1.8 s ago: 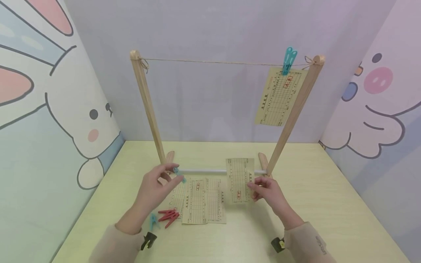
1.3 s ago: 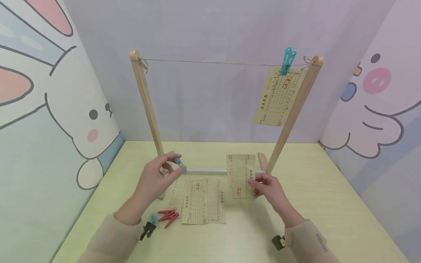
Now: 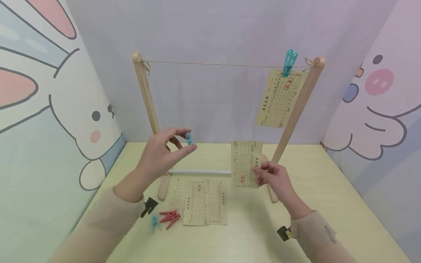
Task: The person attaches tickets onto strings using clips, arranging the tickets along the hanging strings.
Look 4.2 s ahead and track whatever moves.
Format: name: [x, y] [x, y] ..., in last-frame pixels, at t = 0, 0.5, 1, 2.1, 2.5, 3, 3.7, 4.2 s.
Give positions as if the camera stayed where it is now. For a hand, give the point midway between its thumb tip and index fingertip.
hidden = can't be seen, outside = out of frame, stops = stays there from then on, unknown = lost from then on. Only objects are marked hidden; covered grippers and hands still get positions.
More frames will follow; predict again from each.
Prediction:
light blue clothespin: [189, 139] [201, 128] [206, 113] [221, 100] [222, 95] [226, 83] [226, 56] hidden
yellow paper ticket with red stamp: [246, 164] [248, 159] [251, 151] [251, 127] [249, 121] [247, 113] [245, 105] hidden
left hand: [192, 141] [203, 130] [210, 114] [225, 94] [225, 85] [229, 70] [229, 40] unknown
right hand: [256, 171] [258, 167] [261, 157] [264, 135] [262, 128] [258, 121] [255, 113] unknown

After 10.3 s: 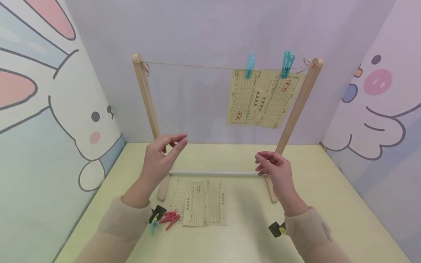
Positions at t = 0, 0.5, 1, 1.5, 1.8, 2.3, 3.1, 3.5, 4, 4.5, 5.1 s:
left hand: [184, 141] [178, 155] [168, 171] [165, 183] [166, 190] [169, 199] [171, 218] [172, 224] [169, 229] [169, 226] [170, 221]
right hand: [259, 156] [254, 165] [247, 174] [241, 183] [234, 187] [223, 193] [211, 201] [207, 202] [206, 197] stops

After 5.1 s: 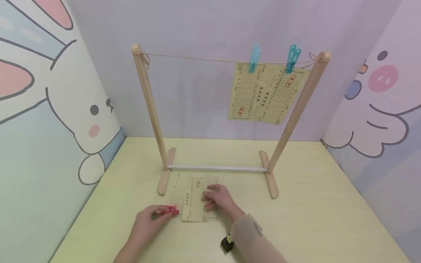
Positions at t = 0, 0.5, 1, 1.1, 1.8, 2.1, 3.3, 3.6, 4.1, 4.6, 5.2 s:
red clothespin: [173, 212] [173, 210] [171, 212] [171, 212] [168, 206] [168, 205] [165, 183] [165, 176] [165, 159] [167, 147] [167, 131]
yellow paper ticket with red stamp: [195, 199] [194, 199] [194, 200] [195, 200] [195, 201] [195, 202] [201, 196] [201, 195] [201, 189] [201, 182] [201, 171]
left hand: [170, 216] [170, 212] [169, 210] [169, 210] [166, 203] [164, 200] [163, 178] [163, 172] [164, 159] [164, 141] [166, 126]
right hand: [205, 192] [205, 189] [203, 190] [203, 191] [202, 191] [202, 191] [208, 186] [209, 184] [210, 179] [210, 171] [211, 160]

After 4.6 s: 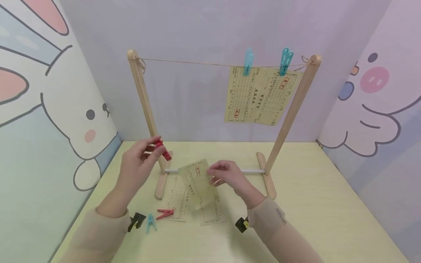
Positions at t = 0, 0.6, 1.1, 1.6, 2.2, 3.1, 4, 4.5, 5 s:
red clothespin: [164, 150] [163, 134] [166, 126] [174, 111] [179, 92] [200, 65] [210, 54] [209, 57] hidden
yellow paper ticket with red stamp: [199, 184] [198, 173] [201, 162] [203, 150] [203, 130] [208, 111] [210, 98] [211, 98] hidden
left hand: [160, 145] [162, 130] [165, 121] [174, 105] [180, 81] [204, 49] [213, 37] [212, 40] unknown
right hand: [207, 174] [208, 162] [212, 151] [214, 137] [218, 118] [224, 96] [226, 85] [227, 85] unknown

